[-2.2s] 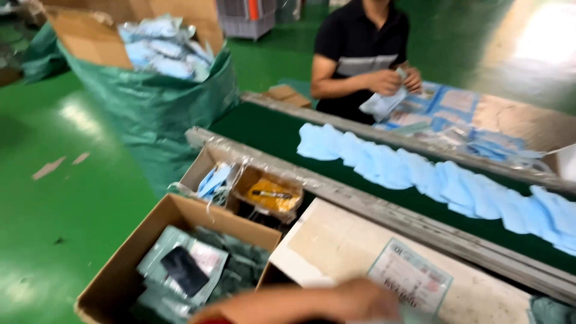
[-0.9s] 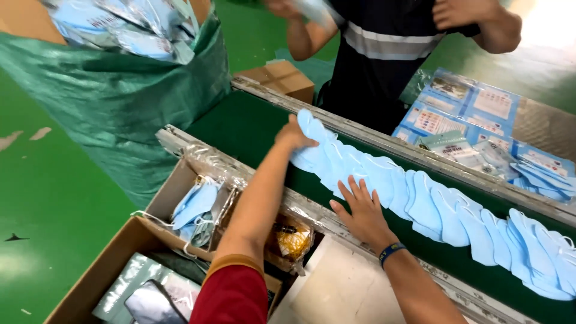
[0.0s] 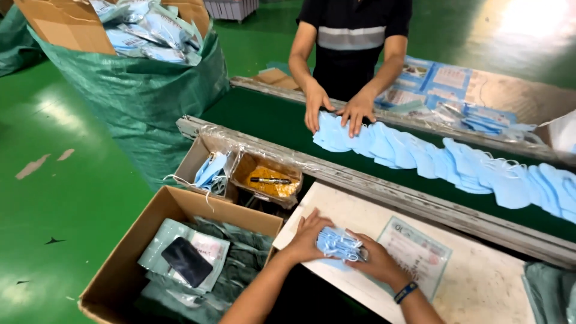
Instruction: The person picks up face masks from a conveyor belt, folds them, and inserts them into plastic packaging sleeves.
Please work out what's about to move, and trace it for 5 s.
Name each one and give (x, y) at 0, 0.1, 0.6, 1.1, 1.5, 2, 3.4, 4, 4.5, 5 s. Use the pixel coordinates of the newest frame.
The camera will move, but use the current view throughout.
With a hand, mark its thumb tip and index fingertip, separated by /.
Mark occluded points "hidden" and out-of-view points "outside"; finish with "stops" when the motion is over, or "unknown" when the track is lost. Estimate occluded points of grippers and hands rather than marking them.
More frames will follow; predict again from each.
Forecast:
stack of blue face masks: (340, 245) (348, 254) (351, 256) (360, 251) (354, 257) (385, 242) hidden (375, 266) (401, 244) outside
printed plastic packaging sleeve: (414, 257) (414, 257) (414, 257) (414, 257) (414, 257) (414, 257) (410, 245) (438, 260) (398, 247) outside
left hand: (335, 265)/(335, 229) (340, 261)/(338, 235) (351, 268)/(344, 232) (356, 269)/(353, 244) (344, 248)/(347, 233) (363, 262)/(362, 215) (367, 286)/(378, 279) (373, 259)/(374, 250) unknown
right hand: (348, 268)/(348, 237) (349, 267)/(350, 237) (353, 270)/(359, 249) (363, 266)/(372, 250) (370, 263)/(372, 254) (381, 266)/(379, 252) (397, 254)/(392, 252) (399, 259)/(394, 247) (373, 279)/(373, 260) outside/(385, 316)

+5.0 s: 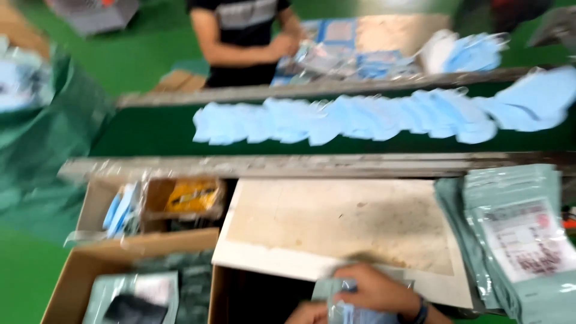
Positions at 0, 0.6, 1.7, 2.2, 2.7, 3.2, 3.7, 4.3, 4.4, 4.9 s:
stack of blue face masks: (353, 311) (337, 274) (352, 282) (301, 250) hidden hidden hidden hidden hidden hidden
printed plastic packaging sleeve: (358, 302) (324, 272) (341, 282) (285, 261) hidden hidden hidden hidden hidden hidden
stack of blue face masks: (229, 123) (229, 123) (229, 123) (229, 123) (229, 123) (228, 120) (273, 236) (285, 248) stops
left hand: (328, 309)/(334, 317) (324, 270)/(320, 257) (316, 264)/(312, 262) (268, 215)/(271, 216) (194, 125)/(179, 126) (227, 124)/(205, 111) (265, 255)/(256, 215) (276, 258)/(276, 238) (274, 262)/(278, 241) (278, 270)/(267, 229)
right hand: (337, 304)/(335, 293) (341, 263)/(340, 257) (385, 261)/(381, 244) (367, 232)/(362, 217) (251, 147)/(252, 135) (248, 129)/(257, 114) (289, 261)/(284, 229) (300, 251)/(302, 243) (305, 239)/(306, 240) (290, 265)/(293, 234)

